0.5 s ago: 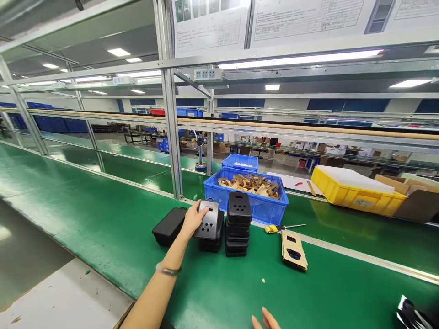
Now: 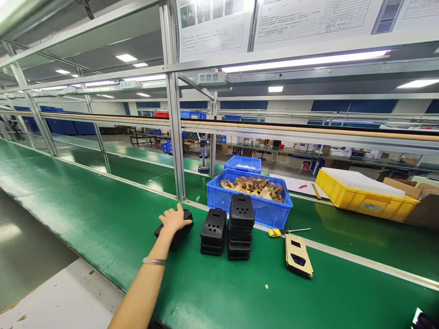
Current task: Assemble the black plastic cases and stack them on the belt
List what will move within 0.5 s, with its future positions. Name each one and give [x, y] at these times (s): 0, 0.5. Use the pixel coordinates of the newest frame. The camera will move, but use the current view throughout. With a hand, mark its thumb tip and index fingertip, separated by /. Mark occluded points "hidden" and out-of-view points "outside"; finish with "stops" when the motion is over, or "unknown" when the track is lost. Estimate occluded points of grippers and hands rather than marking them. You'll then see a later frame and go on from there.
plain black plastic case with loop: [174, 227] [265, 316]
left hand: [194, 214]/[185, 205] outside/[242, 267]

